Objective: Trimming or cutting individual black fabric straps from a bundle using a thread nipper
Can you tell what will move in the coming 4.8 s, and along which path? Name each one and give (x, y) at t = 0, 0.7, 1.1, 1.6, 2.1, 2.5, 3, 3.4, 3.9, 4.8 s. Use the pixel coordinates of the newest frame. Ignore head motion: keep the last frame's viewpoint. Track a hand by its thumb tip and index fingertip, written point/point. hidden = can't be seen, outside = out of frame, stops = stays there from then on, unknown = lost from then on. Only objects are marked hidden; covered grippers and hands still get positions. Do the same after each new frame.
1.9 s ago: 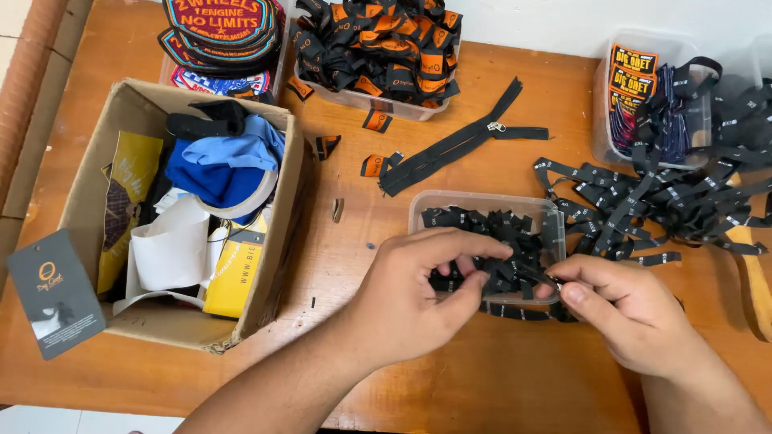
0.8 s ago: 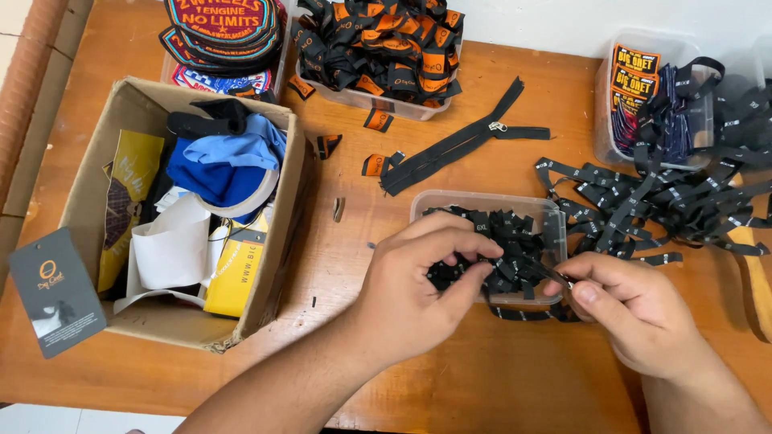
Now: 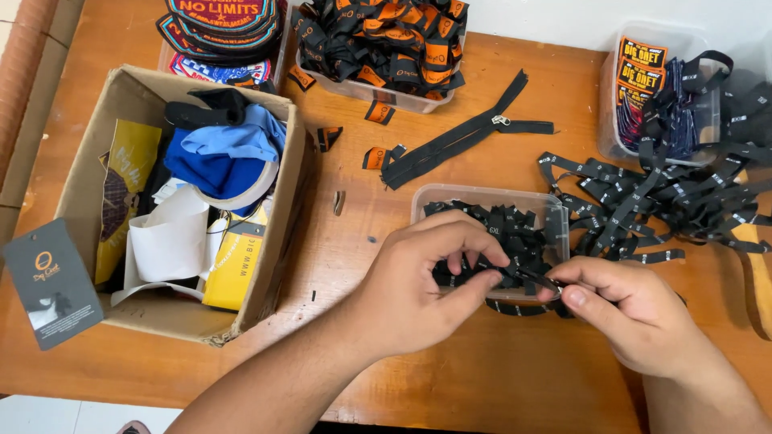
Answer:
thread nipper: (550, 285) (548, 286) (541, 293) (540, 291) (539, 291) (539, 288) (549, 286) (545, 284) (560, 271) (546, 285)
long black label strap: (504, 274) (502, 279) (502, 282) (503, 281) (503, 280) (503, 279) (488, 264) (490, 251) (506, 268) (503, 273)
left hand: (496, 273)/(502, 265) (490, 296)/(521, 264) (495, 304)/(524, 263) (494, 305)/(526, 262) (496, 303)/(527, 262) (496, 297)/(524, 247) (485, 267)/(488, 266) (495, 267)/(497, 233) (505, 282)/(514, 254) (479, 295)/(525, 258)
right hand: (568, 291)/(542, 295) (569, 288)/(538, 303) (561, 295)/(530, 305) (558, 295)/(530, 306) (555, 296)/(532, 302) (556, 292)/(533, 308) (568, 289)/(537, 298) (561, 289)/(536, 293) (576, 277)/(546, 281) (562, 288)/(535, 292)

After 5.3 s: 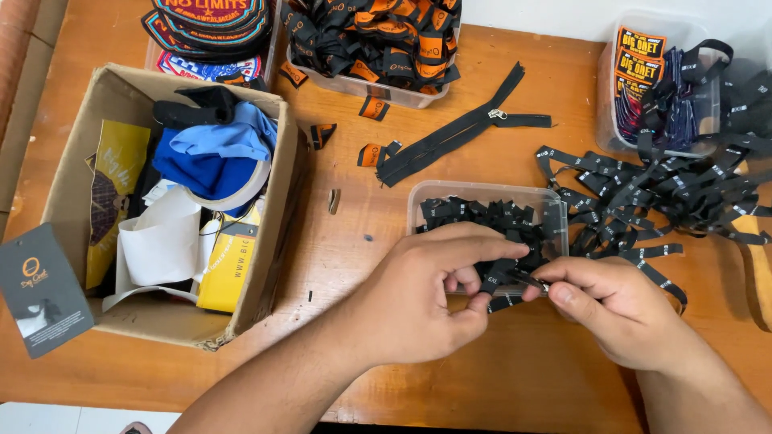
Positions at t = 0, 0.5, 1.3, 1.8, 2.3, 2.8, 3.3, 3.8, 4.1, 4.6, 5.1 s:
thread nipper: (538, 285) (537, 284) (534, 282) (545, 276) (574, 272) (590, 262) (611, 250) (589, 262) (577, 258) (546, 279) (542, 284)
long black label strap: (497, 276) (496, 276) (498, 277) (478, 255) (507, 264) (530, 290) (521, 308) (540, 291) (523, 278) (509, 274) (510, 276)
left hand: (478, 301)/(524, 255) (481, 301)/(524, 253) (483, 303)/(527, 255) (467, 269)/(497, 221) (490, 281)/(522, 225) (523, 320)/(527, 247) (532, 343)/(533, 286) (529, 298)/(540, 303) (504, 282)/(536, 267) (495, 279)/(525, 258) (503, 286)/(525, 258)
right hand: (555, 287)/(526, 296) (554, 288)/(526, 297) (547, 288)/(527, 294) (563, 280)/(534, 290) (540, 289)/(538, 268) (553, 273)/(556, 268) (573, 259)/(575, 253) (552, 279)/(551, 281) (600, 274)/(554, 243) (563, 283)/(524, 289) (561, 288)/(526, 296)

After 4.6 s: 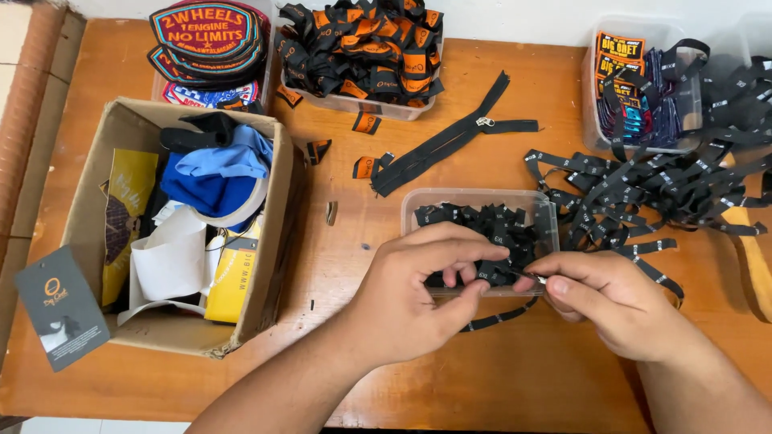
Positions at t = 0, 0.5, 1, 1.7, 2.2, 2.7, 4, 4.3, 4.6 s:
thread nipper: (537, 278) (533, 284) (531, 283) (529, 284) (528, 282) (537, 273) (568, 257) (541, 276) (540, 277)
long black label strap: (492, 274) (494, 275) (493, 277) (491, 278) (492, 278) (467, 266) (482, 268) (486, 269) (493, 272)
left hand: (481, 280)/(506, 258) (488, 286)/(507, 258) (487, 291)/(509, 261) (487, 293)/(509, 261) (487, 293)/(510, 261) (471, 274)/(479, 212) (479, 281)/(503, 242) (479, 282)/(504, 243) (483, 293)/(511, 253)
right hand: (552, 281)/(517, 289) (550, 286)/(518, 296) (547, 286)/(520, 300) (545, 286)/(519, 300) (544, 287)/(522, 302) (551, 275)/(523, 284) (588, 263)/(544, 250) (560, 279)/(531, 270) (559, 281)/(529, 275)

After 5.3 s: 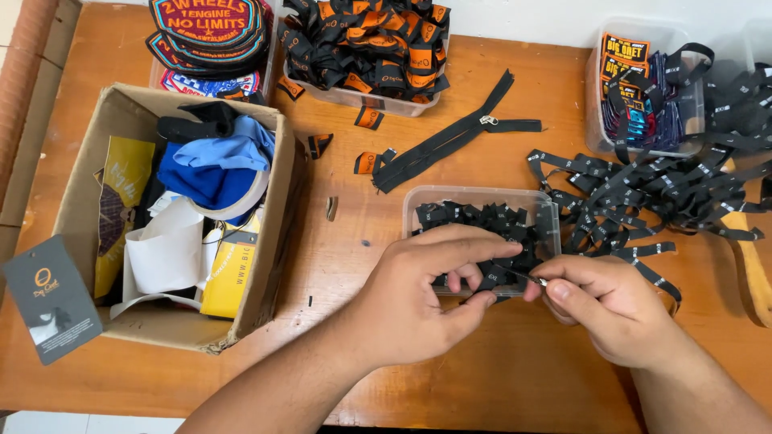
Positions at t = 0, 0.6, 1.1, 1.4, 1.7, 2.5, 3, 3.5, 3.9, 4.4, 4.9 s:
thread nipper: (537, 281) (536, 280) (547, 270) (550, 260) (546, 262) (538, 265) (544, 262) (543, 265) (543, 266) (547, 278) (538, 283)
long black label strap: (495, 275) (495, 275) (477, 254) (478, 249) (473, 244) (477, 254) (484, 254) (480, 252) (485, 248) (489, 267) (495, 274)
left hand: (490, 294)/(517, 250) (489, 295)/(518, 252) (472, 268)/(485, 228) (474, 263)/(473, 258) (473, 255)/(473, 250) (474, 276)/(499, 223) (479, 268)/(486, 240) (480, 265)/(476, 259) (483, 262)/(470, 260) (480, 287)/(507, 245) (494, 294)/(512, 249)
right hand: (553, 283)/(526, 298) (550, 285)/(527, 298) (564, 271)/(534, 285) (566, 264)/(535, 274) (561, 266)/(532, 274) (553, 267)/(525, 282) (560, 265)/(530, 275) (559, 267)/(529, 275) (560, 270)/(532, 275) (563, 278)/(532, 291) (554, 283)/(525, 296)

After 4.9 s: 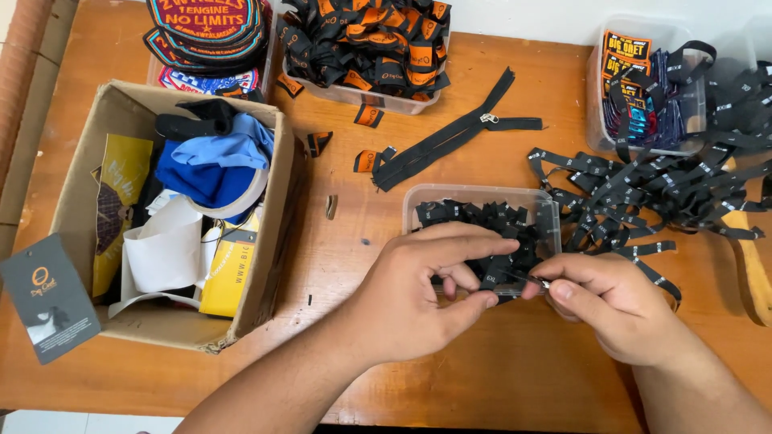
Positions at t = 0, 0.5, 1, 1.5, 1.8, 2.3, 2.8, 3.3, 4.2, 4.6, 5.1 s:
thread nipper: (539, 282) (535, 282) (534, 282) (541, 271) (541, 276) (541, 268) (546, 265) (548, 266) (531, 283) stops
long black label strap: (496, 274) (496, 276) (495, 276) (480, 258) (473, 251) (480, 244) (477, 239) (473, 242) (492, 274) stops
left hand: (494, 294)/(513, 249) (491, 297)/(516, 250) (490, 298)/(515, 251) (484, 281)/(494, 223) (470, 268)/(483, 215) (477, 259)/(469, 240) (474, 245)/(465, 248) (475, 259)/(484, 224) (482, 299)/(516, 257) stops
right hand: (555, 283)/(526, 295) (550, 284)/(523, 297) (550, 286)/(524, 298) (558, 275)/(532, 288) (556, 279)/(528, 284) (555, 273)/(529, 279) (563, 272)/(537, 268) (564, 273)/(537, 265) (547, 287)/(519, 293) stops

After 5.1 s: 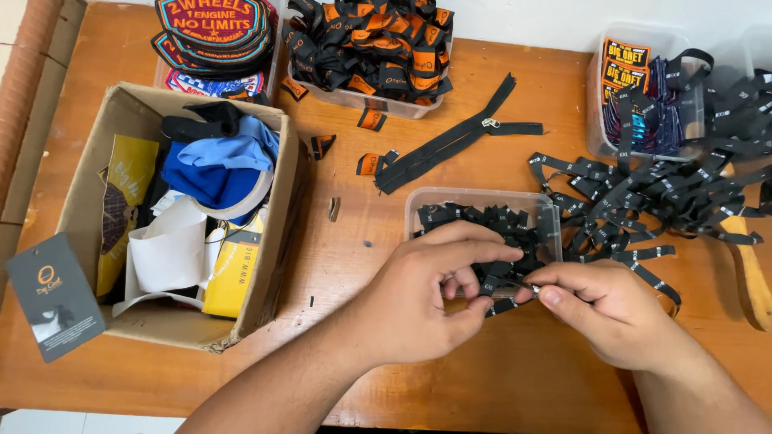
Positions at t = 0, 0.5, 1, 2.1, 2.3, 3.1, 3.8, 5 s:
thread nipper: (530, 287) (529, 286) (538, 278) (552, 269) (551, 271) (533, 287) (530, 286) (527, 283)
long black label strap: (492, 278) (491, 279) (476, 259) (484, 265) (480, 259) (495, 277) stops
left hand: (482, 303)/(519, 260) (483, 304)/(519, 260) (482, 279)/(481, 240) (500, 290)/(495, 252) (486, 269)/(490, 248) (494, 293)/(508, 264) stops
right hand: (544, 291)/(518, 295) (541, 293)/(521, 294) (550, 283)/(525, 280) (569, 275)/(537, 275) (565, 279)/(538, 273) (548, 290)/(520, 294) (545, 289)/(519, 288) (540, 290)/(517, 291)

